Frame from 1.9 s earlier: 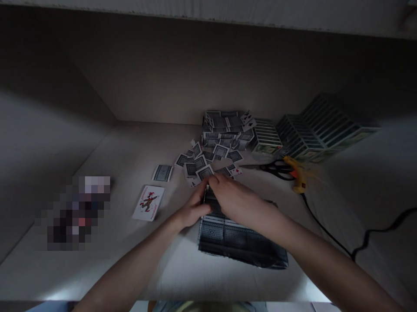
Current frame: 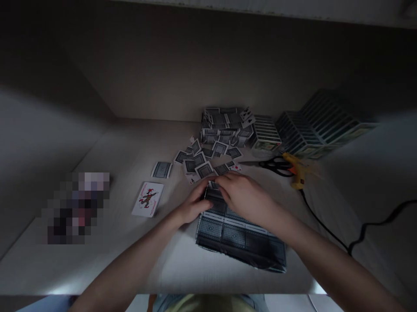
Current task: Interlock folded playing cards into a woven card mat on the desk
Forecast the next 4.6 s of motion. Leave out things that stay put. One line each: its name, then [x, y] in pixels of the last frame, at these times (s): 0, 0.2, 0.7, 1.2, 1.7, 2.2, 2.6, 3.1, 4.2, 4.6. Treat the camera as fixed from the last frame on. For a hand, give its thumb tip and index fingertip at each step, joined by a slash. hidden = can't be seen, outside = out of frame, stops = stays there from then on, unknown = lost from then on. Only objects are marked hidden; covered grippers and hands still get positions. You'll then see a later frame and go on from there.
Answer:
left hand: [211, 205]/[220, 180] [211, 205]/[220, 181] [212, 205]/[220, 186] [212, 205]/[219, 189] [212, 205]/[220, 183] [212, 206]/[220, 184] [212, 206]/[220, 182] [211, 206]/[221, 180] stops
right hand: [223, 188]/[216, 187] [224, 186]/[220, 187] [220, 191]/[211, 189] [220, 189]/[214, 189] [223, 190]/[215, 189] [220, 188]/[214, 189] [220, 188]/[211, 190] [227, 188]/[221, 186] [230, 189]/[225, 188] [224, 190]/[226, 194]

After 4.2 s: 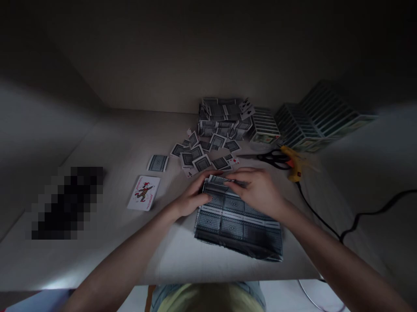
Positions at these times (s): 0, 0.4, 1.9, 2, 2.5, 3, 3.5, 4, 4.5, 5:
right hand: [228, 182]/[223, 181] [222, 183]/[223, 187] [215, 181]/[211, 180] [216, 182]/[212, 180] [218, 181]/[215, 182] [218, 181]/[216, 182] [219, 184]/[212, 183] [212, 180]/[209, 182] [221, 179]/[209, 180] [219, 177]/[211, 179]

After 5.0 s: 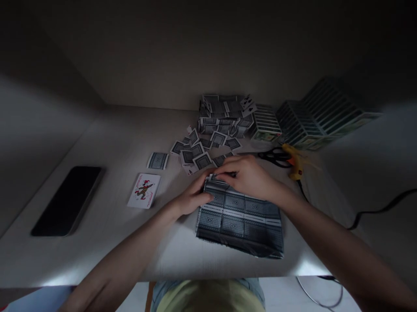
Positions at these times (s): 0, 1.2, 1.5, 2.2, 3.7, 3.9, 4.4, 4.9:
left hand: [212, 199]/[221, 172] [212, 198]/[221, 171] [212, 199]/[222, 172] [214, 199]/[224, 172] [211, 194]/[222, 168] [213, 195]/[221, 167] [209, 198]/[220, 164] [208, 184]/[209, 175]
right hand: [220, 175]/[212, 177] [219, 177]/[215, 178] [220, 178]/[214, 181] [221, 181]/[218, 184] [225, 181]/[219, 182] [223, 182]/[218, 182] [213, 180]/[208, 180] [235, 179]/[228, 179]

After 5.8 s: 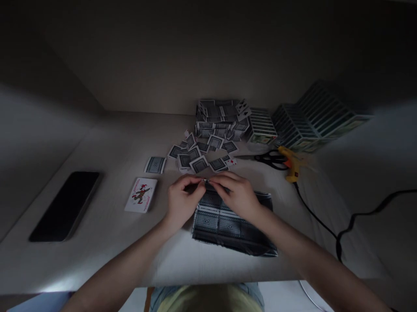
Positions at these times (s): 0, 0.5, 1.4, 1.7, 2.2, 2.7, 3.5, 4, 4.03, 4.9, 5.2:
woven playing-card mat: [234, 219] [234, 219] [225, 208] [225, 208] [226, 210] [229, 210] [228, 216] [229, 217] [230, 217] [230, 218] [229, 221]
folded playing card with red pip: [229, 160] [229, 160] [229, 160] [229, 160] [229, 160] [229, 160] [229, 160] [229, 160] [229, 160] [233, 169] [235, 173]
left hand: [203, 183]/[205, 183] [205, 188]/[206, 182] [194, 177]/[197, 174] [195, 177]/[197, 175] [197, 177]/[198, 175] [199, 178]/[200, 177] [206, 179]/[205, 176] [206, 179]/[212, 180] [206, 179]/[212, 181] [205, 182]/[205, 193] [203, 180]/[204, 188]
right hand: [214, 184]/[208, 184] [212, 184]/[207, 183] [204, 176]/[200, 175] [204, 176]/[200, 175] [206, 176]/[199, 173] [227, 176]/[219, 175] [218, 186]/[214, 185] [222, 184]/[218, 183] [226, 180]/[222, 180] [219, 171]/[223, 163] [225, 163]/[228, 162]

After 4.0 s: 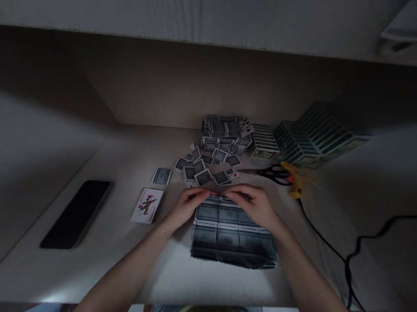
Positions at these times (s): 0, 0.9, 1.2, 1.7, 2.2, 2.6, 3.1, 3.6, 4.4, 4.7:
woven playing-card mat: [233, 232] [233, 233] [231, 237] [230, 238] [230, 238] [231, 238] [230, 238] [233, 241] [233, 241] [231, 236]
folded playing card: [222, 178] [222, 182] [224, 179] [222, 171] [233, 200] [230, 204] [223, 207] [226, 205] [224, 204] [221, 201]
folded playing card with red pip: [233, 173] [237, 183] [238, 187] [207, 193] hidden hidden hidden hidden hidden hidden
left hand: [210, 193]/[216, 195] [209, 195]/[208, 206] [207, 193]/[208, 202] [203, 188]/[202, 185] [209, 207]/[215, 200] [210, 206]/[215, 206] [211, 208]/[215, 207] [211, 208]/[219, 205] [211, 206]/[218, 204] [207, 205]/[216, 201]
right hand: [229, 195]/[225, 194] [223, 184]/[226, 176] [228, 178]/[232, 176] [228, 175]/[228, 169] [243, 200]/[238, 197] [242, 205]/[235, 202] [234, 208]/[226, 206] [236, 205]/[228, 202] [232, 205]/[226, 202] [231, 202]/[223, 200]

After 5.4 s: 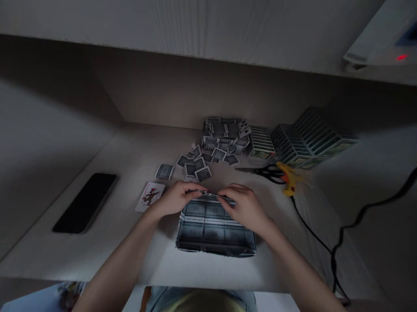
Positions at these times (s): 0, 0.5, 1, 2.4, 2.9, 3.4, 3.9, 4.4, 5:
woven playing-card mat: [216, 225] [220, 213] [218, 210] [221, 208] [220, 195] stops
folded playing card: [210, 196] [213, 184] [216, 180] [218, 180] [217, 172] [217, 173] stops
left hand: [203, 193]/[208, 192] [204, 186]/[209, 184] [210, 184]/[212, 183] [212, 182]/[209, 183] [209, 171]/[211, 172] [212, 173]/[214, 170] [214, 172]/[215, 172] [211, 178]/[212, 173] [213, 176]/[211, 175]
right hand: [221, 198]/[217, 198] [219, 186]/[214, 185] [222, 181]/[222, 181] [229, 179]/[222, 180] [226, 172]/[220, 170] [226, 174]/[220, 174] [226, 174]/[219, 176] [224, 175]/[220, 175] [227, 177]/[222, 180]

